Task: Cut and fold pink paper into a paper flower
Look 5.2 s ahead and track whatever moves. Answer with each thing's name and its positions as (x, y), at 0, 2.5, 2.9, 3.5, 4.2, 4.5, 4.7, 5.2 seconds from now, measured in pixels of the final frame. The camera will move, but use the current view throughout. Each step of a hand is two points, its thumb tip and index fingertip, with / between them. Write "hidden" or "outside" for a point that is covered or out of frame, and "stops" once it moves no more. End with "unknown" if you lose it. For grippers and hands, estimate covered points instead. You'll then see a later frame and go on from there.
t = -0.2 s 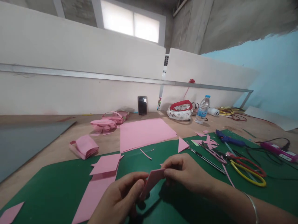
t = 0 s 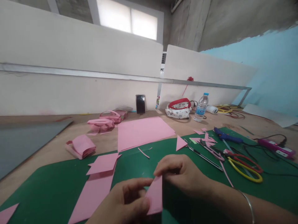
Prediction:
yellow-handled scissors: (240, 164) hidden hidden (162, 183) stops
folded pink paper triangle: (155, 195) (131, 170) (130, 159) (127, 163) (125, 164) stops
left hand: (157, 194)/(155, 192) (145, 177)/(143, 177) (144, 164)/(141, 166) (145, 171)/(142, 165) (149, 171)/(143, 167) stops

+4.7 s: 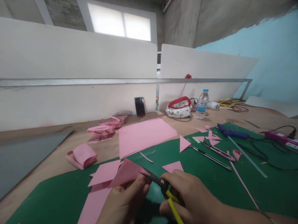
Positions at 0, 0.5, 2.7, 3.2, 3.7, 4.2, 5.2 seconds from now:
folded pink paper triangle: (127, 172) (126, 173) (132, 175) (133, 176) (134, 178) (140, 180) (147, 188)
left hand: (152, 174)/(146, 173) (151, 177)/(145, 175) (147, 179)/(146, 179) unknown
right hand: (161, 212)/(165, 195) (160, 209)/(167, 195) (161, 212)/(173, 203) (159, 213)/(165, 198) (159, 211)/(173, 204) (164, 209)/(176, 203) (167, 212)/(173, 204)

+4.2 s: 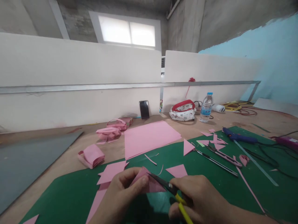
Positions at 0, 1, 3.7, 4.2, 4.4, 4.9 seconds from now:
yellow-handled scissors: (176, 195) (175, 198) (185, 185) (179, 190) stops
folded pink paper triangle: (145, 179) (152, 187) (155, 184) (142, 176) stops
left hand: (153, 175)/(151, 181) (154, 179)/(153, 186) (168, 191)/(166, 205) (155, 181)/(154, 192) (156, 183)/(156, 184) (157, 184)/(155, 189)
right hand: (168, 209)/(180, 205) (171, 213)/(177, 205) (171, 196)/(165, 180) (171, 215)/(169, 198) (170, 216)/(169, 197) (170, 216)/(174, 201)

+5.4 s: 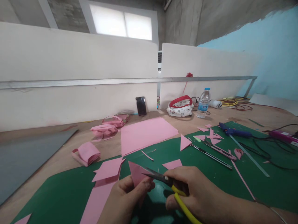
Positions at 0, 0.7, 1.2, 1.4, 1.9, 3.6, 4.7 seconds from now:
yellow-handled scissors: (174, 186) (175, 189) (174, 189) (172, 189) (172, 192) (179, 182) (174, 188)
folded pink paper triangle: (138, 173) (141, 181) (142, 181) (145, 185) (147, 187) (162, 199) hidden
left hand: (152, 179)/(151, 182) (148, 171)/(149, 170) (151, 171)/(150, 177) (152, 177)/(152, 177) (154, 179)/(154, 181) (156, 176)/(158, 184) unknown
right hand: (167, 211)/(174, 198) (164, 216)/(182, 200) (163, 209)/(180, 200) (163, 210)/(176, 200) (162, 215)/(175, 204) (166, 199)/(160, 178) (166, 217)/(169, 194)

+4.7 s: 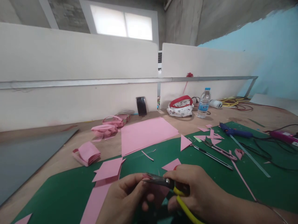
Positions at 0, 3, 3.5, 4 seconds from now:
yellow-handled scissors: (175, 189) (173, 194) (172, 195) (178, 189)
right hand: (166, 217)/(169, 195) outside/(174, 203) (175, 216)/(175, 209) (167, 200)/(166, 194)

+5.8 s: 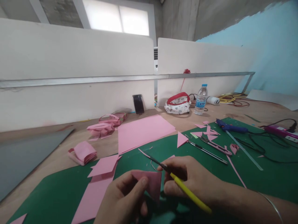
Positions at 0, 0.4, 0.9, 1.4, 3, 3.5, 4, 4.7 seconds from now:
yellow-handled scissors: (177, 181) (173, 184) (172, 185) (172, 185) (177, 174) (173, 182) (171, 185) (168, 187)
folded pink paper triangle: (151, 182) (144, 180) (144, 180) (144, 182) (146, 177) (144, 178) (132, 169) (125, 168)
right hand: (164, 197)/(159, 183) (166, 212)/(161, 186) (164, 211)/(159, 185) (163, 207)/(163, 186) (161, 191)/(159, 169) (158, 201)/(155, 174) (158, 211)/(157, 189) (163, 209)/(164, 197)

